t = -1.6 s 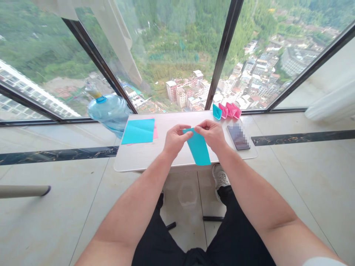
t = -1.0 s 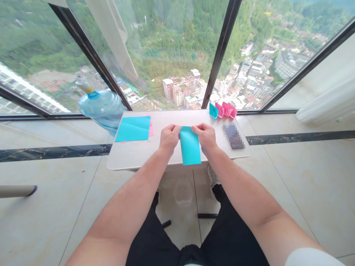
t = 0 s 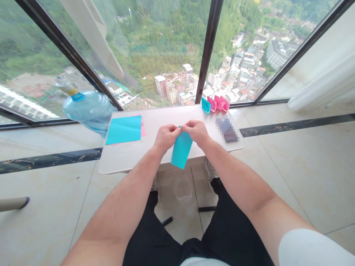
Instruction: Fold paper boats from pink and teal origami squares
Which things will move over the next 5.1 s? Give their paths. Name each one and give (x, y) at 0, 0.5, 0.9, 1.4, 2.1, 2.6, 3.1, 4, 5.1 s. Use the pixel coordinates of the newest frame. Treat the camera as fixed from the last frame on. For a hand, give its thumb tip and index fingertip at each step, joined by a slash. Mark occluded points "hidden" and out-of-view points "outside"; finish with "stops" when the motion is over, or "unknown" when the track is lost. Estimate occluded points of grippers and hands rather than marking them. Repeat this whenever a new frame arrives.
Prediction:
folded teal origami paper: (181, 150) (187, 137) (191, 132) (187, 133) (181, 139) (178, 135) (182, 139) (186, 139) (184, 140)
left hand: (183, 129)/(180, 134) (183, 134)/(180, 137) (180, 136)/(179, 137) (180, 133)/(179, 134) (177, 133)/(178, 138) (168, 131)/(170, 135) (178, 133)/(179, 137) (178, 141)/(184, 134) (180, 142)/(182, 137)
right hand: (181, 127)/(184, 130) (191, 118)/(195, 122) (198, 113)/(201, 117) (194, 115)/(197, 120) (182, 131)/(183, 135) (194, 121)/(193, 122) (184, 129)/(185, 132) (190, 131)/(190, 128) (190, 140)/(186, 142)

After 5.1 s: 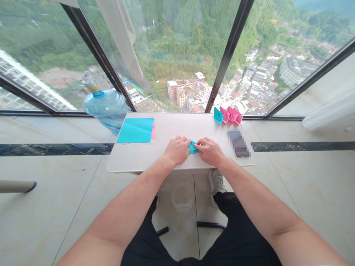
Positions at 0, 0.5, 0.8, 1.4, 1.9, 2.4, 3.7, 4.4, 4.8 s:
right hand: (199, 149)/(195, 149) (200, 150)/(194, 149) (199, 149)/(195, 151) (199, 148)/(195, 150) (200, 148)/(196, 151) (203, 148)/(197, 151) (207, 147)/(200, 149) (207, 145)/(202, 144) (197, 144)/(192, 141)

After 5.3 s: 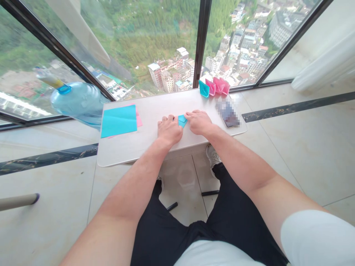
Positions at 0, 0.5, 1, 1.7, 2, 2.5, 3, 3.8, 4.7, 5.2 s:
folded teal origami paper: (182, 122) (181, 122) (178, 121) (176, 122) (174, 120) stops
left hand: (179, 126)/(179, 120) (177, 127)/(176, 122) (175, 128)/(175, 124) (170, 129)/(175, 123) (172, 129)/(173, 124) (171, 127)/(171, 125) (174, 128)/(171, 126) (175, 132)/(177, 129) stops
right hand: (191, 123)/(184, 119) (189, 118)/(184, 113) (185, 124)/(178, 121) (183, 133)/(181, 133) (181, 127)/(177, 128) (186, 126)/(180, 129) (184, 123)/(182, 124) (178, 120)/(180, 121) (182, 120)/(182, 120) (182, 119)/(181, 120)

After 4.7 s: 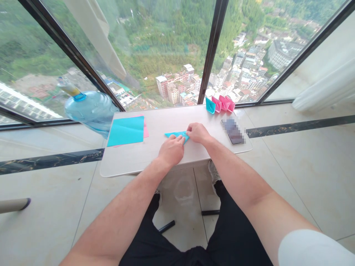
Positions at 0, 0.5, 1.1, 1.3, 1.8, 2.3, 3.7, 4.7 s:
right hand: (188, 133)/(187, 133) (188, 133)/(187, 133) (195, 130)/(198, 131) (198, 129)/(196, 130) (192, 131)/(192, 133) (191, 131)/(192, 132) (190, 131)/(191, 132) (185, 133)/(186, 134)

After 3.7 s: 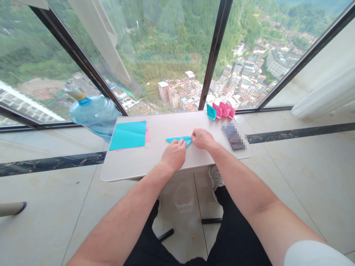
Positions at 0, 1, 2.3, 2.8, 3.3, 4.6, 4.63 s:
right hand: (192, 136)/(192, 137) (187, 138)/(187, 139) (194, 134)/(198, 136) (188, 144)/(194, 144) (193, 148)/(189, 147) (188, 137)/(188, 138) (188, 137)/(188, 138)

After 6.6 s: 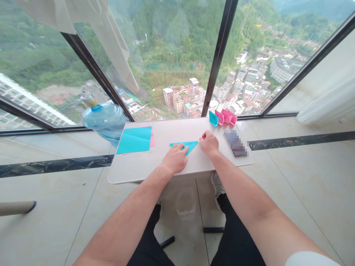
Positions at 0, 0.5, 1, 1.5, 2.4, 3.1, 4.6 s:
left hand: (184, 156)/(189, 148) (190, 159)/(190, 150) stops
right hand: (201, 137)/(201, 137) (192, 146)/(192, 143) (192, 146)/(192, 144) (190, 146)/(189, 143) (193, 147)/(192, 145) (194, 140)/(193, 140) (189, 141)/(185, 138)

